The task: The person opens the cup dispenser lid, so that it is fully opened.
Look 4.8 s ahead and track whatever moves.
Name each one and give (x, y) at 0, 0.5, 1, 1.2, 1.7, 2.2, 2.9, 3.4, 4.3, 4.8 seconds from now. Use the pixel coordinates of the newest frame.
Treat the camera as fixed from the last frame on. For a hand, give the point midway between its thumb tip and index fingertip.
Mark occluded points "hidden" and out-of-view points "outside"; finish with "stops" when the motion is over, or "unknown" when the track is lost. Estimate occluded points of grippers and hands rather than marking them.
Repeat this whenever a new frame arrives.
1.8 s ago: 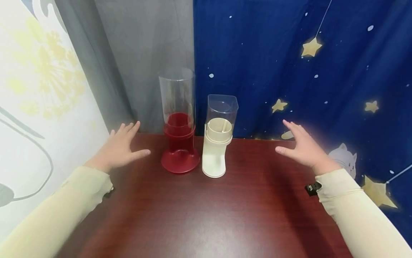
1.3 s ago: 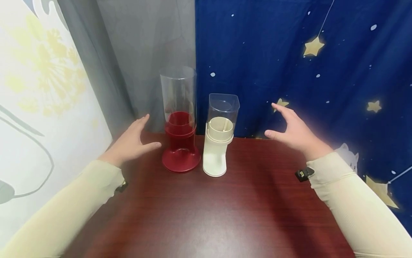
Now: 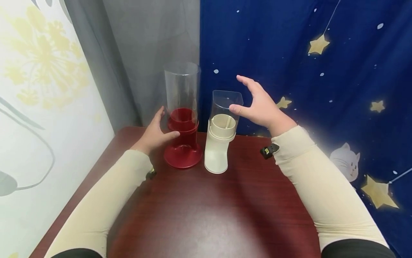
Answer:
left hand: (167, 119) (170, 118) (174, 117) (175, 117) (176, 116) (174, 119) stops
right hand: (230, 91) (214, 82) (194, 75) (188, 74) (185, 74) (182, 76) (178, 76) stops

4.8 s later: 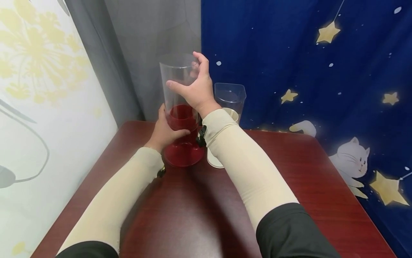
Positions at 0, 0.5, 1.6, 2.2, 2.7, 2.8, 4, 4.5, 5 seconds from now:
tall round clear dispenser lid: (180, 87) (180, 79) (186, 85) (193, 96) (205, 115) (207, 120) (244, 146) (255, 143) (256, 142)
right hand: (177, 66) (179, 55) (188, 55) (198, 68) (211, 90) (213, 95) (251, 130) (263, 128) (263, 127)

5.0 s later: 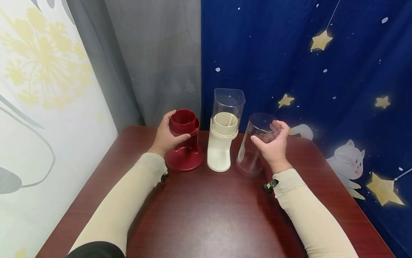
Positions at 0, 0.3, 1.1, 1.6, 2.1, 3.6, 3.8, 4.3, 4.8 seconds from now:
left hand: (179, 123) (179, 123) (178, 122) (184, 109) (209, 114) (217, 122) stops
right hand: (261, 130) (260, 130) (264, 123) (259, 98) (236, 92) (225, 99) stops

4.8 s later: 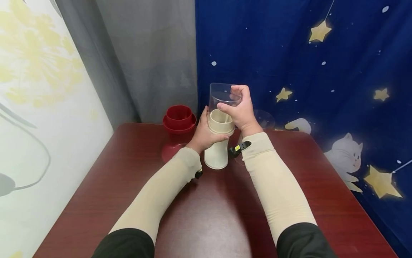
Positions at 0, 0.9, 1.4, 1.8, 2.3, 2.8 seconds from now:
short D-shaped clear dispenser lid: (223, 106) (230, 95) (235, 96) (241, 102) (247, 115) (251, 127)
right hand: (222, 96) (230, 84) (240, 80) (247, 86) (253, 99) (257, 111)

